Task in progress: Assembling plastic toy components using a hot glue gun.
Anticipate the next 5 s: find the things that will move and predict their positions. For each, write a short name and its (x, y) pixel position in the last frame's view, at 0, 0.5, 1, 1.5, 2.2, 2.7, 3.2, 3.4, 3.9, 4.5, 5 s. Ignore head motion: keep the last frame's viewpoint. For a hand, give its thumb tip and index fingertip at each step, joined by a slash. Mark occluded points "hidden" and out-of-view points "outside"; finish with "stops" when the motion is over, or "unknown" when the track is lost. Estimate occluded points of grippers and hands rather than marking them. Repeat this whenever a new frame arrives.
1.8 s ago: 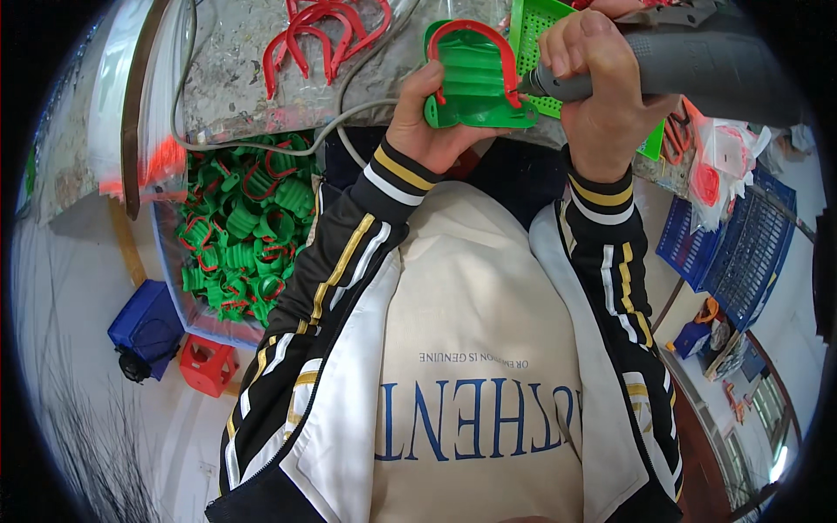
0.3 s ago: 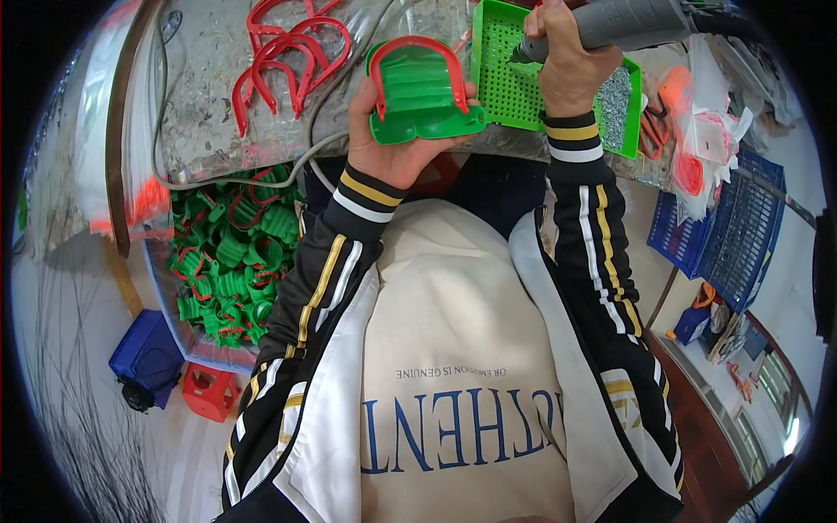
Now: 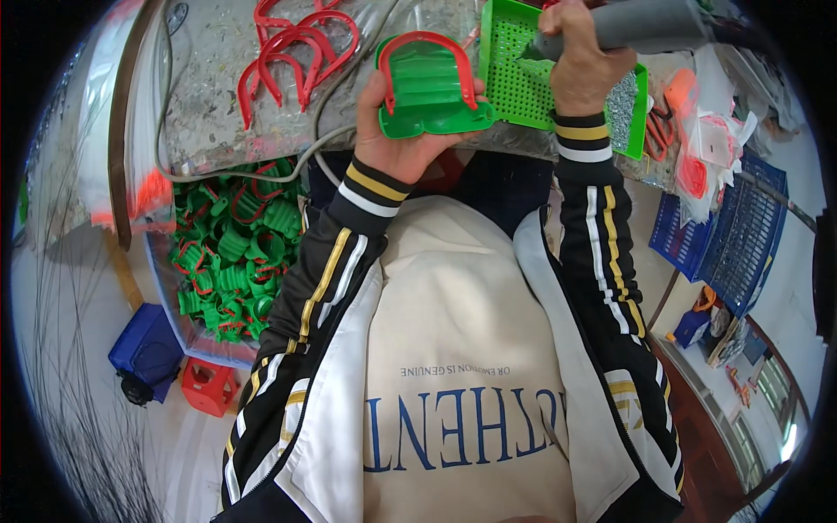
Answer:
gray electric screwdriver: (628, 26) (583, 22) (533, 42) (487, 114) hidden hidden hidden hidden hidden hidden hidden
green toy jaw with red teeth: (429, 88) (446, 90) (441, 101) (437, 109) hidden hidden hidden hidden hidden hidden hidden
green plastic toy jaw shell: hidden hidden hidden hidden hidden hidden outside outside (333, 90) (316, 103) (391, 94)
red U-shaped teeth strip: hidden hidden hidden hidden outside outside outside outside outside outside (392, 35)
left hand: (363, 68)/(448, 59) (385, 70)/(456, 62) (395, 73)/(459, 60) (398, 71)/(460, 65) (232, 245)/(231, 232) unknown
right hand: outside outside outside (494, 77)/(535, 26) unknown

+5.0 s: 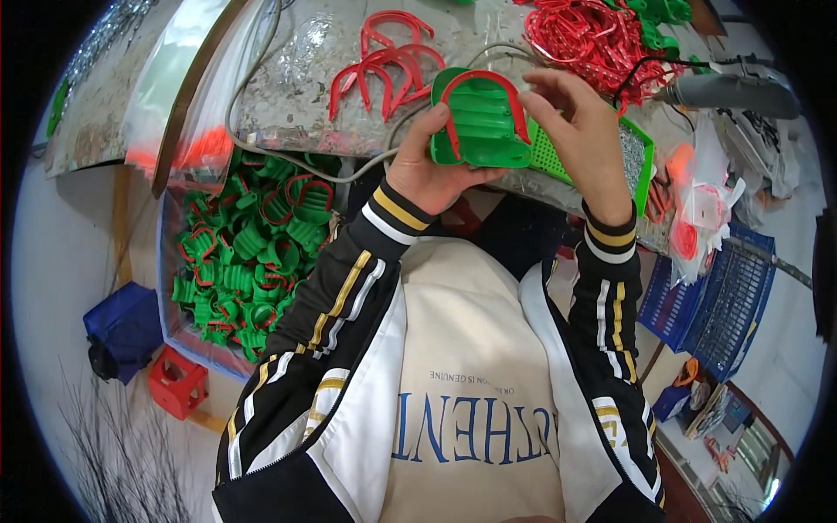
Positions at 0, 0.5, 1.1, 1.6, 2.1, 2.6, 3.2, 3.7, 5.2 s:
gray electric screwdriver: (730, 92) (730, 92) (730, 92) (730, 92) (730, 92) (722, 89) (713, 86) (711, 131) (652, 115)
green plastic toy jaw shell: (480, 120) (502, 132) (506, 140) (512, 145) (510, 186) (512, 182) (501, 180) (505, 179) (499, 176)
red U-shaped teeth strip: (483, 78) (518, 93) (517, 98) (517, 104) (516, 144) (518, 141) (506, 140) (512, 141) (503, 139)
left hand: (441, 104)/(486, 100) (481, 138)/(490, 96) (498, 157)/(493, 96) (511, 167)/(496, 100) (465, 162)/(527, 174) (475, 155)/(526, 168) (465, 155)/(517, 167) stops
right hand: (529, 96)/(529, 80) (541, 123)/(538, 115) (534, 126)/(531, 118) (535, 133)/(535, 128) (538, 181)/(538, 158) (721, 84)/(725, 64) (720, 75)/(694, 31) (683, 82)/(676, 71) (625, 77)/(631, 66)

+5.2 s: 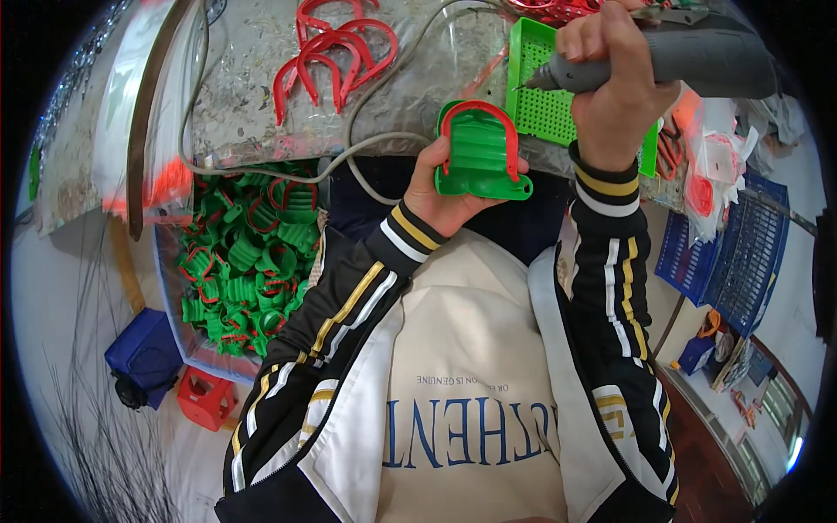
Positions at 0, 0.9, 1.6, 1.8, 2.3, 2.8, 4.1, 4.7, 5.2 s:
gray electric screwdriver: (660, 60) (644, 94) (653, 54) (633, 48) (627, 49) (658, 106) (658, 49) (622, 44) (628, 48)
green plastic toy jaw shell: (479, 152) (487, 162) (467, 136) stops
red U-shaped teeth strip: (479, 107) (488, 111) (469, 87) stops
left hand: (438, 130)/(502, 132) (450, 141)/(512, 144) (413, 114)/(490, 116) unknown
right hand: (617, 12)/outside (583, 40)/(589, 37) (579, 23)/(577, 36) (564, 27)/(562, 39) (570, 22)/(581, 18) (624, 54)/(619, 35) (591, 20)/(593, 25) (553, 23)/(553, 34) (553, 25)/(560, 30)

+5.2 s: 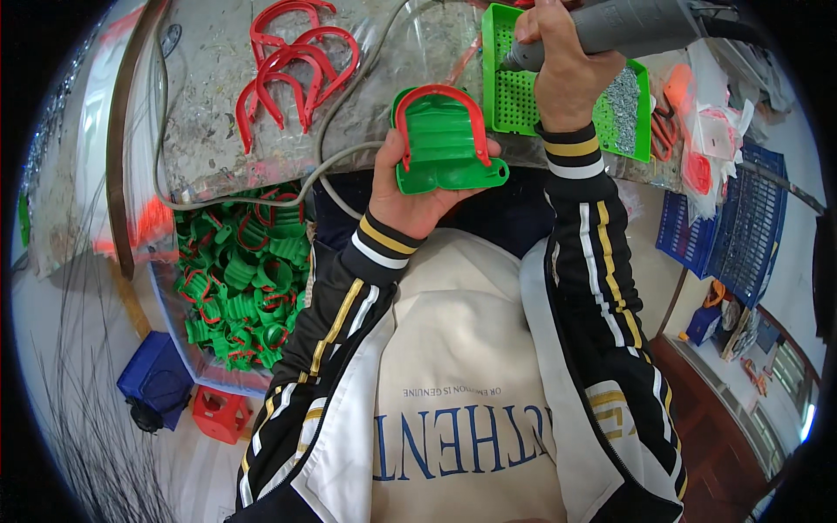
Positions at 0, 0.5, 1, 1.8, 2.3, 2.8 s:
gray electric screwdriver: (612, 29) (606, 26) (628, 41) (557, 89) (601, 89) hidden
green plastic toy jaw shell: (443, 140) (441, 141) (441, 140) (438, 145) (444, 147) (320, 231)
red U-shaped teeth strip: (439, 90) (437, 90) (435, 90) (417, 95) (416, 96) (310, 178)
left hand: (383, 122)/(466, 115) (376, 122)/(463, 113) (379, 122)/(466, 114) (392, 120)/(459, 105) (397, 114)/(457, 99) (261, 236)/(341, 189)
right hand: (525, 9)/(532, 14) outside outside (447, 49)/(455, 25) (472, 77)/(450, 53) (713, 15)/(712, 9)

